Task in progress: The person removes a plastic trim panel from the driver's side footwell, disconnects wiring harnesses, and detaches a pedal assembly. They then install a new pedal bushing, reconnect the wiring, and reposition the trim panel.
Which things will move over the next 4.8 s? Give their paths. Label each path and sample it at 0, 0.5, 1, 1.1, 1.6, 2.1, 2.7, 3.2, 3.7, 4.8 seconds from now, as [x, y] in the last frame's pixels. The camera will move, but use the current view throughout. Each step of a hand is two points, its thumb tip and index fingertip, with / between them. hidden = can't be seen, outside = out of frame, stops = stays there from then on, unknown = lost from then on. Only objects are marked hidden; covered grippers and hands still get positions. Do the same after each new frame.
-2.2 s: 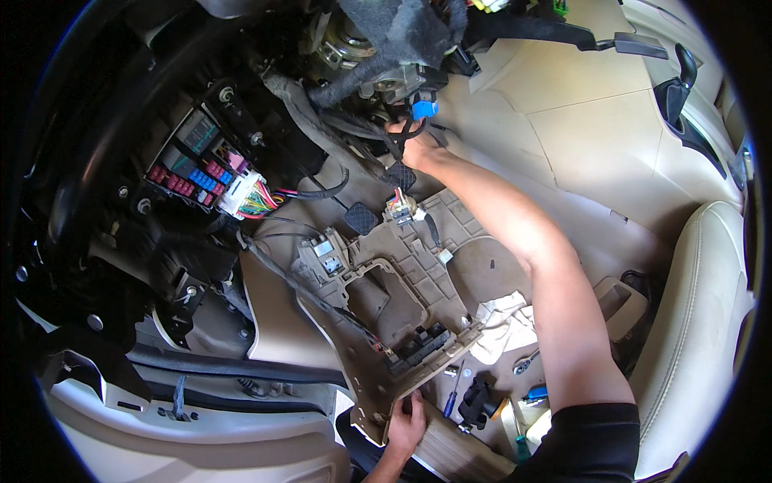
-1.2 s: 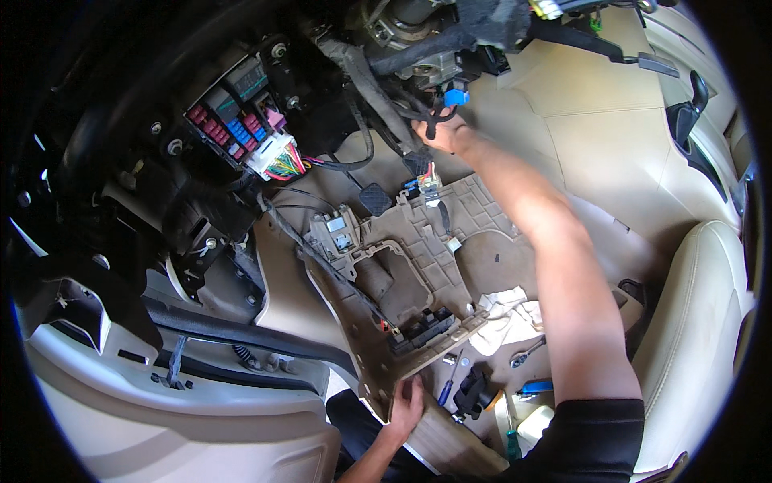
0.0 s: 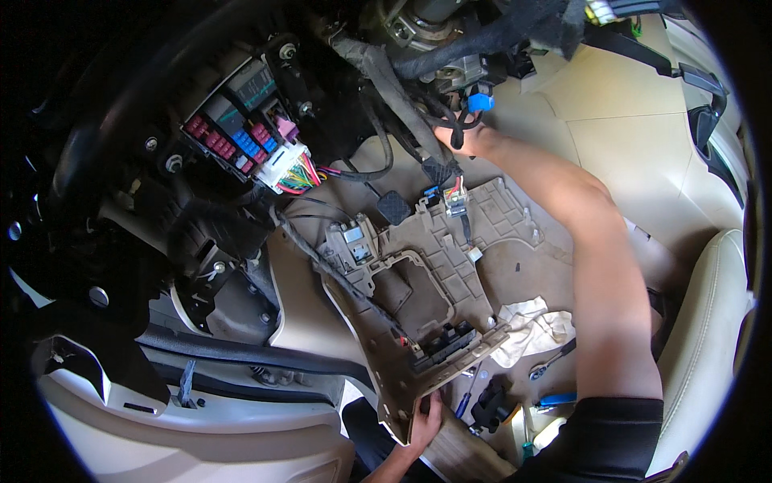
right hand: [440, 137]/[443, 133] [437, 134]/[434, 133] [439, 134]/[438, 128] [437, 137]/[430, 132] [434, 138]/[432, 134] [426, 135]/[426, 134] [413, 131]/[412, 122] [417, 135]/[423, 124] [414, 134]/[401, 122] [407, 123]/[413, 116]

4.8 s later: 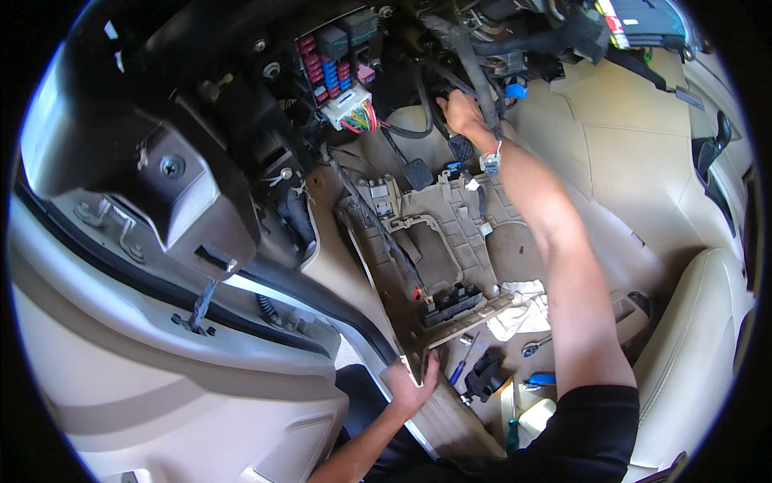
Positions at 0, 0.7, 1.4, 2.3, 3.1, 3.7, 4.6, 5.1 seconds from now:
right hand: [437, 103]/[443, 98] [441, 99]/[456, 98] [452, 97]/[463, 101] [449, 99]/[460, 102] [441, 94]/[450, 94] [441, 100]/[449, 104] stops

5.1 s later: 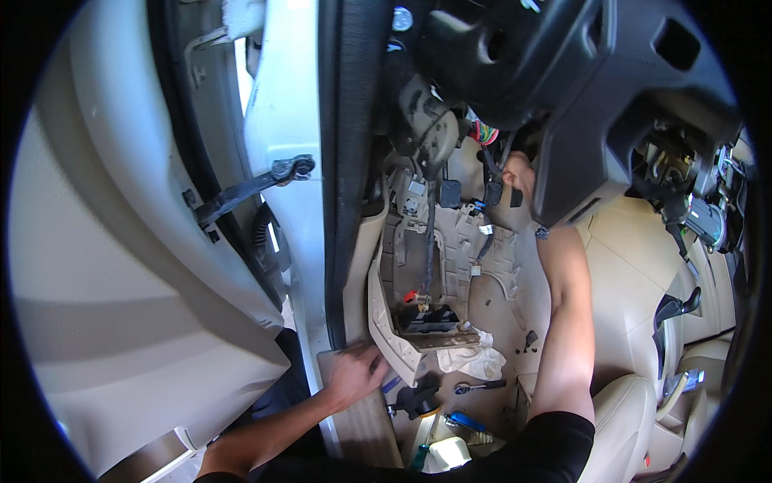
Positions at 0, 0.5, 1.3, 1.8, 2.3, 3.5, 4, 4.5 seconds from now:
left hand: [385, 362]/[379, 354] [388, 361]/[381, 358] [387, 362]/[380, 357] [388, 361]/[379, 360] [387, 360]/[379, 356] [386, 358]/[375, 359] [376, 353]/[367, 356] [367, 356]/[362, 358]
right hand: [495, 150]/[499, 148] [496, 151]/[503, 149] [500, 155]/[507, 152] [501, 155]/[505, 148] [506, 159]/[511, 152] [494, 146]/[501, 153] [514, 159]/[521, 155] [500, 181]/[503, 184]

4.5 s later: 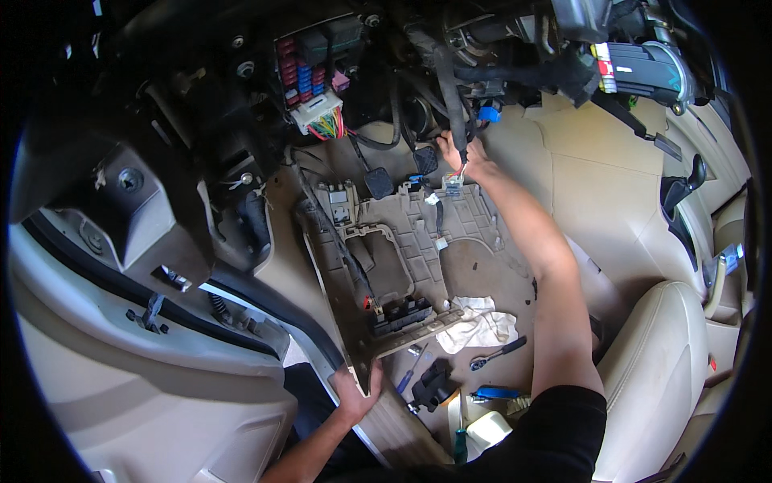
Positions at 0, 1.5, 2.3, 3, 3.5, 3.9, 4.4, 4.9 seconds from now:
right hand: [439, 140]/[445, 141] [434, 107]/[444, 99] [432, 95]/[434, 85] [428, 93]/[433, 81] [429, 90]/[434, 78] [432, 90]/[437, 77] [429, 90]/[434, 77] [426, 87]/[431, 74]

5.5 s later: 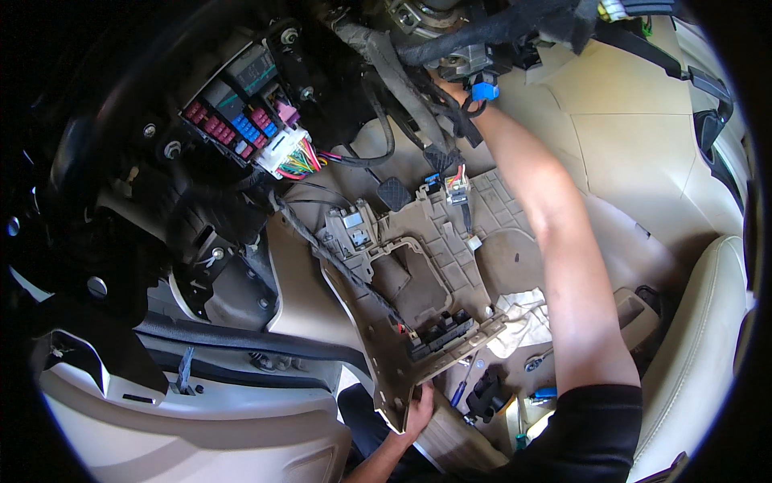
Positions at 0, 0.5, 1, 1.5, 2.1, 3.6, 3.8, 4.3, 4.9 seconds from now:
right hand: [427, 76]/[423, 64] [430, 83]/[428, 69] [430, 84]/[429, 69] [426, 84]/[426, 67] [435, 85]/[433, 72] [478, 163]/[476, 147] [475, 157]/[475, 141] [448, 116]/[447, 100] [424, 98]/[424, 83]

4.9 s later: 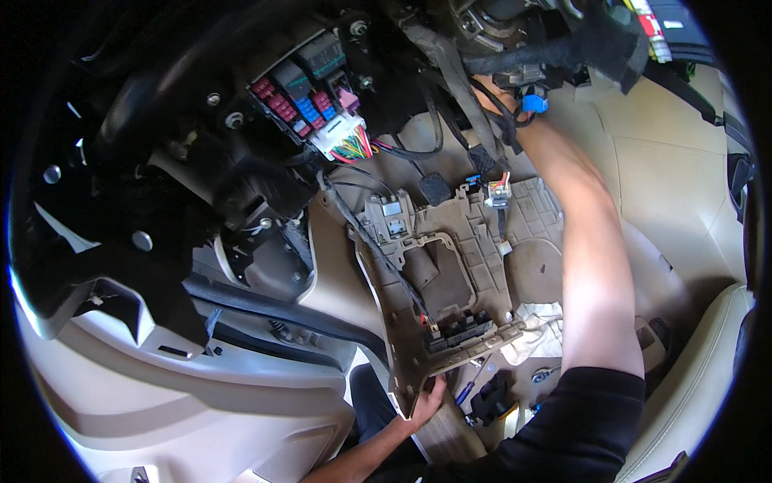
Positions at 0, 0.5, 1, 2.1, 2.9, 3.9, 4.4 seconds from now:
right hand: [473, 99]/[475, 84] [509, 138]/[512, 122] [478, 118]/[478, 105] [488, 132]/[487, 127] [486, 129]/[485, 126] [466, 129]/[465, 124] [462, 118]/[460, 113]

